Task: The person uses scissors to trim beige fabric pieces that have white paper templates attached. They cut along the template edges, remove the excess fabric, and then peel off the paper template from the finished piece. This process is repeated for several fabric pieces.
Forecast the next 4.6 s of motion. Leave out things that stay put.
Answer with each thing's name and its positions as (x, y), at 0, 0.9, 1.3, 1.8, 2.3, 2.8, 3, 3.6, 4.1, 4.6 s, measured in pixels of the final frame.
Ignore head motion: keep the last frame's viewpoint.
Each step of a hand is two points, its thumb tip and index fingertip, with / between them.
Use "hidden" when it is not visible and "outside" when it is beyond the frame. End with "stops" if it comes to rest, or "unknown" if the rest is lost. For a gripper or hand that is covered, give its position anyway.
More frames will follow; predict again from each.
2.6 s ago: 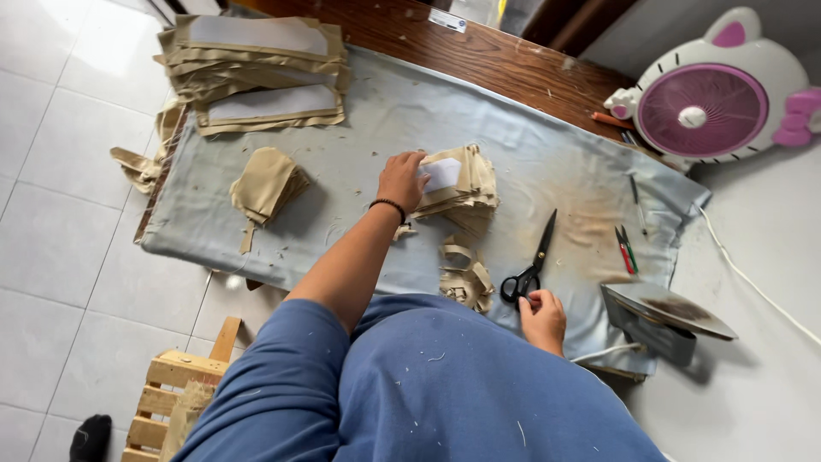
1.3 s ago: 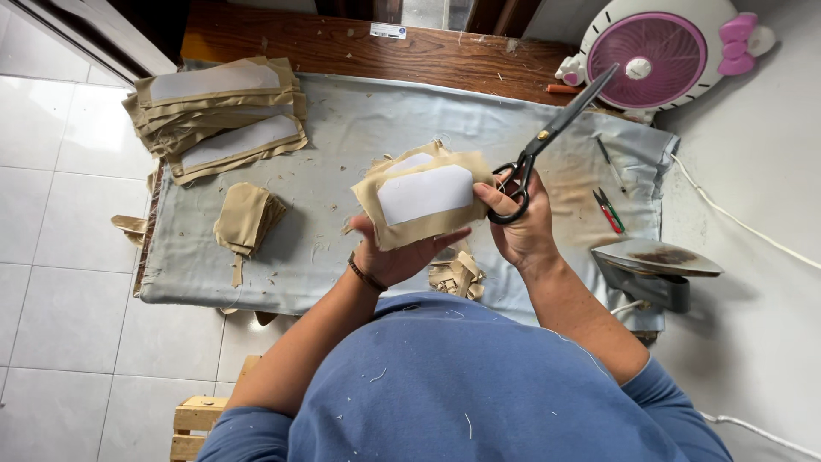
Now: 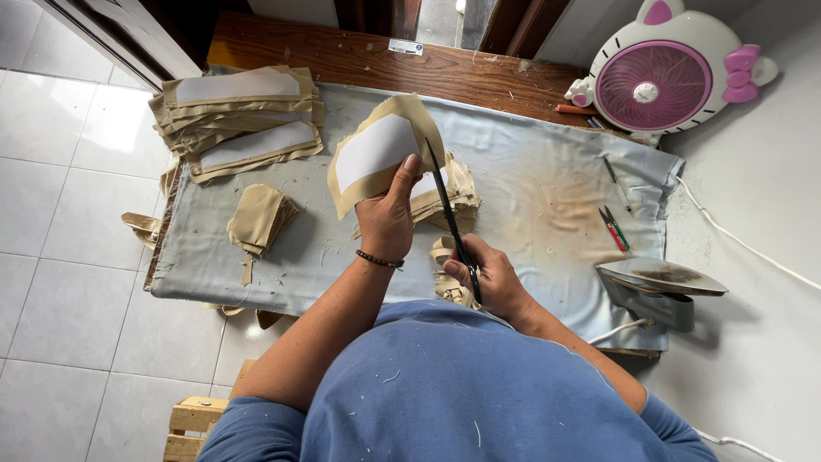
left hand: (412, 160)/(400, 143) (423, 168)/(407, 153) (434, 174)/(416, 157) (392, 148)/(380, 129) (406, 155)/(395, 135) (410, 166)/(400, 142) (398, 162)/(392, 137) (412, 181)/(404, 161) (419, 192)/(410, 172) (387, 158)/(382, 143)
right hand: (443, 259)/(451, 261) (440, 256)/(454, 265) (442, 252)/(454, 263) (447, 262)/(458, 268) (454, 257)/(470, 264) (454, 261)/(469, 269) (458, 276)/(471, 279) (460, 279)/(476, 275) (456, 278)/(475, 275) (455, 270)/(475, 273)

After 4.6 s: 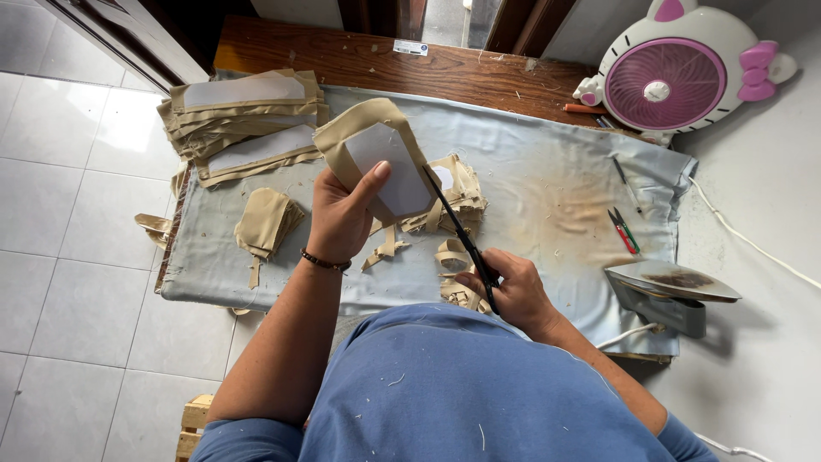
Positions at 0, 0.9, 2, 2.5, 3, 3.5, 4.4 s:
large black scissors: (463, 235) (461, 230) (468, 232) (471, 235) (474, 241) (469, 240) (543, 233)
beige fabric piece with white template: (381, 163) (402, 182) (409, 206) (401, 210) (399, 226) (405, 232) (431, 221)
left hand: (388, 167)/(384, 151) (417, 188)/(408, 172) (417, 187)/(415, 192) (414, 181)/(406, 190) (426, 204)/(419, 208) (430, 200)/(424, 211) (415, 189)/(423, 189)
right hand: (459, 276)/(480, 279) (450, 272)/(472, 271) (464, 278)/(482, 278) (472, 283)/(489, 281) (478, 282)/(498, 279) (472, 284)/(492, 274) (522, 254)/(541, 265)

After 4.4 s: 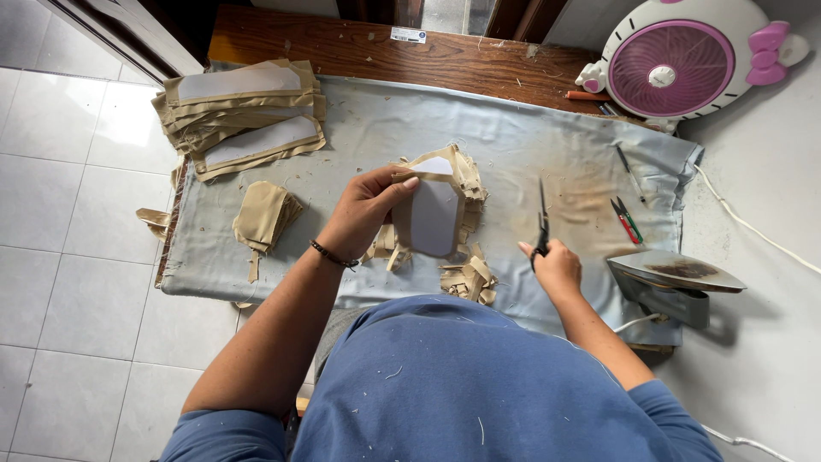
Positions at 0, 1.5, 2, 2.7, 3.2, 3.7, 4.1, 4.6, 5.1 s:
large black scissors: (544, 225) (545, 246) stops
beige fabric piece with white template: (428, 214) (438, 227) (436, 237) (437, 218) (463, 237) (466, 233) (474, 219) (452, 227) (458, 233)
left hand: (411, 181)/(420, 181) (436, 209)/(436, 188) (448, 215)/(450, 200) (433, 200)/(427, 188) (446, 214)/(457, 228) (460, 202)/(459, 211) (466, 234)/(458, 202) (439, 209)/(434, 212) (457, 222)/(454, 208)
right hand: (523, 246)/(542, 256) (471, 216)/(470, 204) (465, 211)/(469, 197) (457, 221)/(443, 207) (471, 211)/(461, 208) (489, 208)/(481, 211) (493, 203)/(510, 174) (476, 220)/(463, 222) (460, 227)/(462, 213)

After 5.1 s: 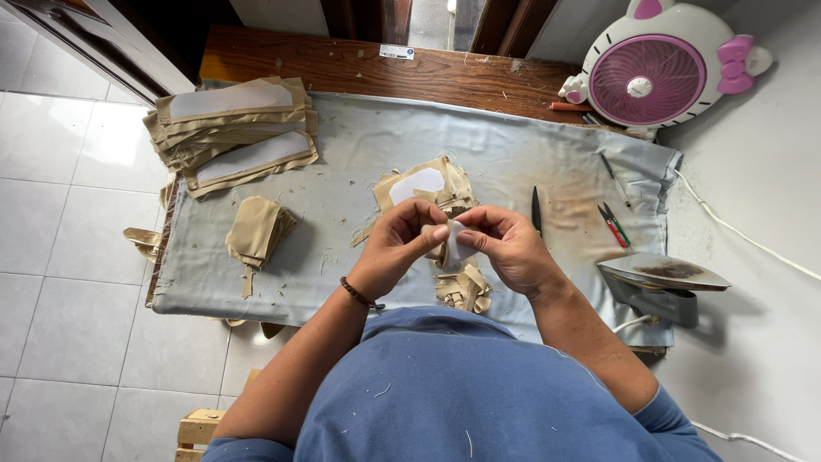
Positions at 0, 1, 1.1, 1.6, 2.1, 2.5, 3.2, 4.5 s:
beige fabric piece with white template: (450, 241) (441, 230) (443, 223) (435, 235) (454, 238) (445, 246) (447, 238) (456, 214)
left hand: (449, 230)/(445, 217) (442, 222)/(422, 220) (432, 212)/(422, 216) (441, 215)/(433, 200) (440, 223)/(435, 213) (440, 219)/(440, 203) (435, 217)/(436, 199) (442, 210)/(445, 195)
right hand: (451, 235)/(453, 222) (460, 226)/(463, 223) (451, 242)/(448, 248) (447, 230)/(453, 210) (468, 209)/(459, 218) (449, 234)/(456, 219) (461, 213)/(451, 229) (467, 194)/(469, 195)

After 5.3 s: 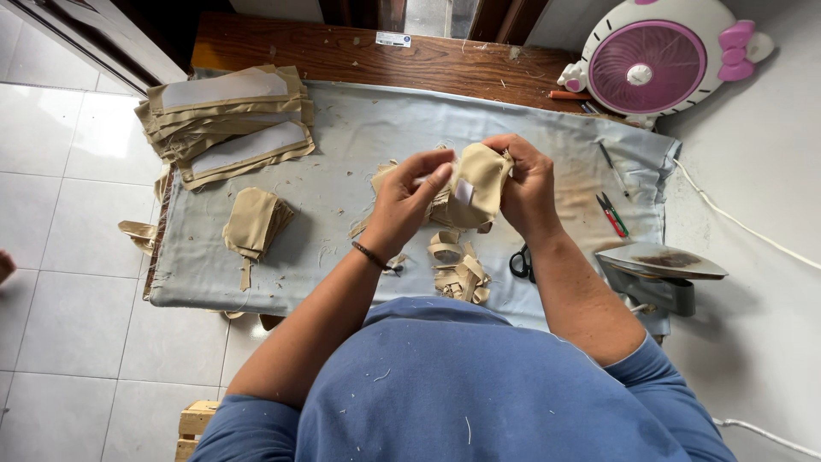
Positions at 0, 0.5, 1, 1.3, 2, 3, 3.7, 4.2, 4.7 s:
beige fabric piece with white template: (477, 184) (466, 198) (444, 198) (450, 196) (449, 177) (455, 209) (443, 234) (444, 202) (441, 209)
left hand: (449, 171)/(452, 154) (456, 164)/(460, 165) (436, 168)/(435, 167) (447, 171)/(445, 171) (450, 195)/(438, 166) (449, 209)/(448, 194) (444, 212)/(440, 204) (418, 185)/(415, 180) (408, 187)/(407, 194)
right hand: (482, 159)/(474, 152) (459, 171)/(464, 161) (470, 184)/(475, 181) (451, 186)/(460, 151) (457, 186)/(463, 192) (456, 194)/(473, 178) (445, 210)/(443, 193) (472, 179)/(477, 180) (471, 181)/(471, 193)

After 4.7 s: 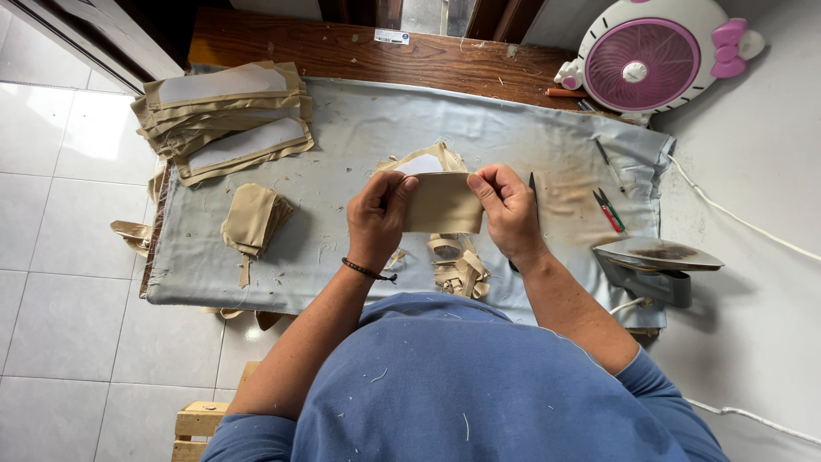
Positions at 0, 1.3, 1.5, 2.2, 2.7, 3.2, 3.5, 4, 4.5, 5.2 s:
large black scissors: (534, 212) (534, 212) (534, 212) (534, 212) (534, 212) (534, 212) (536, 230) (528, 209) (495, 171) (485, 154)
beige fabric piece with white template: (443, 203) (244, 216) (240, 207) (246, 214) stops
beige fabric piece with white template: (419, 166) (419, 166) (419, 166) (419, 166) (419, 171) (421, 176) (429, 173) (435, 206) (422, 226) (380, 142)
beige fabric offcut strip: hidden (422, 197) (422, 197) (422, 197) (427, 199) (429, 247) stops
left hand: (410, 179)/(409, 187) (226, 236)/(209, 239) (265, 221)/(239, 202) (408, 183)/(399, 162) (405, 190)/(398, 165) (405, 176)/(400, 170) (413, 179)/(411, 177) (433, 195)/(447, 178) (430, 213)/(450, 200) (394, 148)/(390, 135)
right hand: (473, 175)/(472, 187) (457, 209)/(458, 205) (472, 219)/(473, 216) (498, 262)/(504, 252) (433, 223)/(426, 214) (496, 250)/(505, 252) (517, 261)/(537, 254) (502, 228)/(508, 226) (461, 219)/(476, 200) (471, 192)/(475, 196)

